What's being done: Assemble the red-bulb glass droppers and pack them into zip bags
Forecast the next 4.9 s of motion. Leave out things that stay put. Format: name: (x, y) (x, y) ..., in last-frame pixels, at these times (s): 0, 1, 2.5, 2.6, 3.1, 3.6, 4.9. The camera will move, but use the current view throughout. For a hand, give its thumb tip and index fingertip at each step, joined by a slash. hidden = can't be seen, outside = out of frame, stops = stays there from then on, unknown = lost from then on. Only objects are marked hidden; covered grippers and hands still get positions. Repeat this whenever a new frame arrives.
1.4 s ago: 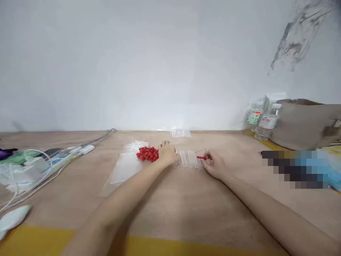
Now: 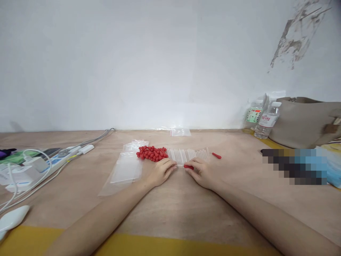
red rubber bulb: (189, 167) (188, 168) (190, 170) (190, 170) (193, 168) (190, 170) (209, 146)
clear glass dropper tube: (179, 166) (180, 167) (181, 169) (182, 169) (182, 167) (182, 170) (210, 154)
right hand: (188, 169)/(184, 167) (186, 170)/(183, 168) (188, 171)/(186, 172) (187, 172)/(186, 172) (190, 170)/(190, 168) (188, 173)/(187, 173) (208, 147)/(208, 144)

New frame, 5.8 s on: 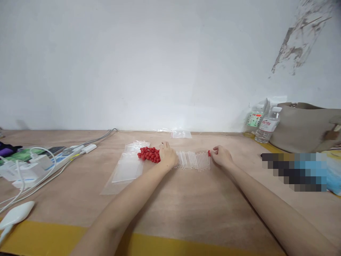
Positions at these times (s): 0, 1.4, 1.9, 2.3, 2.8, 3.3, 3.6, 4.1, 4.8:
red rubber bulb: (216, 151) (191, 169) (190, 172) (189, 172) (191, 172) (190, 174) (189, 173) (213, 142) (215, 151)
clear glass dropper tube: hidden (181, 168) (181, 170) (181, 171) (182, 172) (182, 174) (181, 172) (208, 155) (214, 160)
left hand: (176, 155)/(172, 153) (172, 170)/(178, 167) (173, 172)/(179, 169) (175, 172)/(181, 170) (176, 173)/(177, 171) (177, 175)/(179, 172) (177, 174)/(179, 172) (174, 170)/(176, 165) (174, 171)/(175, 169)
right hand: (212, 151)/(213, 150) (189, 170)/(186, 169) (189, 174)/(186, 174) (187, 173)/(185, 173) (190, 174)/(189, 174) (189, 176)/(186, 176) (188, 175)/(186, 174) (209, 142)/(210, 137) (211, 151)/(213, 152)

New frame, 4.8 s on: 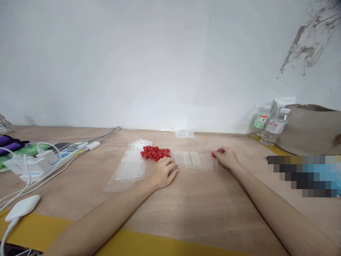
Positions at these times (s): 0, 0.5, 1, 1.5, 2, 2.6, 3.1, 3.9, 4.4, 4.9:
clear glass dropper tube: hidden hidden hidden (203, 157) (191, 165) (188, 168) (188, 170) (189, 175) stops
left hand: (177, 170)/(179, 168) (177, 170)/(178, 169) (177, 169)/(176, 168) (168, 145)/(166, 146) (173, 143)/(170, 144) (177, 178)/(182, 172) (180, 171)/(181, 171) (182, 176)/(183, 177) stops
right hand: (215, 152)/(217, 153) (214, 157)/(215, 160) (211, 155)/(214, 158) (203, 154)/(201, 154) (197, 167)/(192, 167) (196, 172)/(190, 170) (195, 174)/(191, 174) (194, 176)/(190, 176) (191, 176)/(191, 180) (190, 177)/(189, 178)

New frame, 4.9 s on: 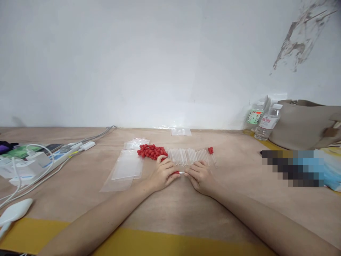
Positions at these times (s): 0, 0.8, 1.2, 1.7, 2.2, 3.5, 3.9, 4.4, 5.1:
red rubber bulb: (176, 173) (195, 150) (210, 149) stops
clear glass dropper tube: (183, 173) (203, 156) (215, 156) hidden hidden hidden hidden hidden hidden
clear glass dropper tube: hidden hidden hidden hidden hidden (189, 164) (185, 167) (185, 170) (186, 175)
left hand: (180, 174)/(179, 174) (176, 172)/(177, 158) (175, 172)/(179, 161) (175, 172)/(178, 162) (166, 157)/(164, 154) (179, 175)/(180, 175) (177, 169)/(178, 169) (179, 172)/(182, 171) (182, 178)/(184, 176)
right hand: (187, 173)/(186, 175) (204, 157)/(203, 158) (214, 153)/(213, 150) (211, 155)/(210, 155) (208, 156)/(211, 160) (196, 166)/(191, 164) (192, 171)/(186, 167) (190, 173)/(185, 171) (191, 175)/(188, 176)

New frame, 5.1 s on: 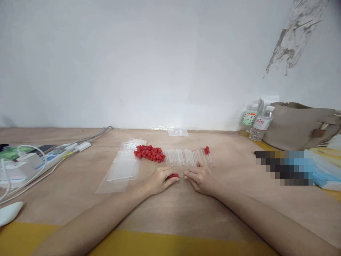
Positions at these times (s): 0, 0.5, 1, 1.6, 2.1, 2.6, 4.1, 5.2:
red rubber bulb: (174, 176) (175, 176) (196, 144) (204, 149) stops
clear glass dropper tube: (182, 176) (181, 176) (202, 152) hidden hidden hidden hidden hidden
clear glass dropper tube: hidden hidden hidden hidden hidden (198, 152) (188, 170) (186, 175)
left hand: (178, 179)/(180, 177) (179, 179)/(180, 179) (174, 174)/(176, 162) (175, 174)/(178, 169) (174, 174)/(178, 171) (163, 154)/(160, 153) (180, 171)/(181, 172) (182, 176)/(183, 179)
right hand: (187, 176)/(185, 176) (183, 176)/(185, 181) (201, 153)/(200, 158) (205, 153)/(208, 158) (203, 156)/(205, 158) (201, 155)/(199, 152) (193, 174)/(189, 173) (192, 176)/(189, 177)

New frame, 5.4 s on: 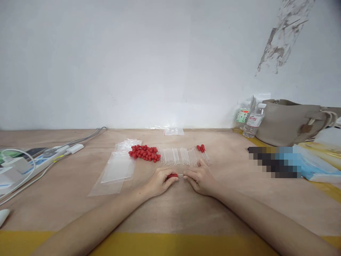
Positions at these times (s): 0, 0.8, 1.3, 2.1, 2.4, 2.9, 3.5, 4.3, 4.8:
red rubber bulb: (173, 176) (193, 145) (199, 147) stops
clear glass dropper tube: (182, 176) (200, 152) (203, 155) hidden hidden hidden hidden hidden hidden
red rubber bulb: hidden hidden hidden hidden hidden hidden (154, 141) (172, 167) (172, 166)
clear glass dropper tube: hidden hidden hidden hidden hidden (195, 150) (193, 159) (182, 167) (181, 168)
left hand: (177, 178)/(179, 179) (173, 175)/(177, 165) (173, 175)/(175, 176) (173, 175)/(174, 176) (171, 171)/(169, 170) (155, 144)/(152, 145) (159, 145)/(156, 144) (171, 167)/(170, 164) (173, 169)/(174, 167)
right hand: (187, 176)/(184, 178) (201, 155)/(200, 159) (202, 151)/(205, 156) (195, 154)/(198, 157) (195, 156)/(196, 156) (197, 154)/(198, 156) (198, 164)/(195, 164) (189, 172)/(184, 170) (188, 173)/(182, 170)

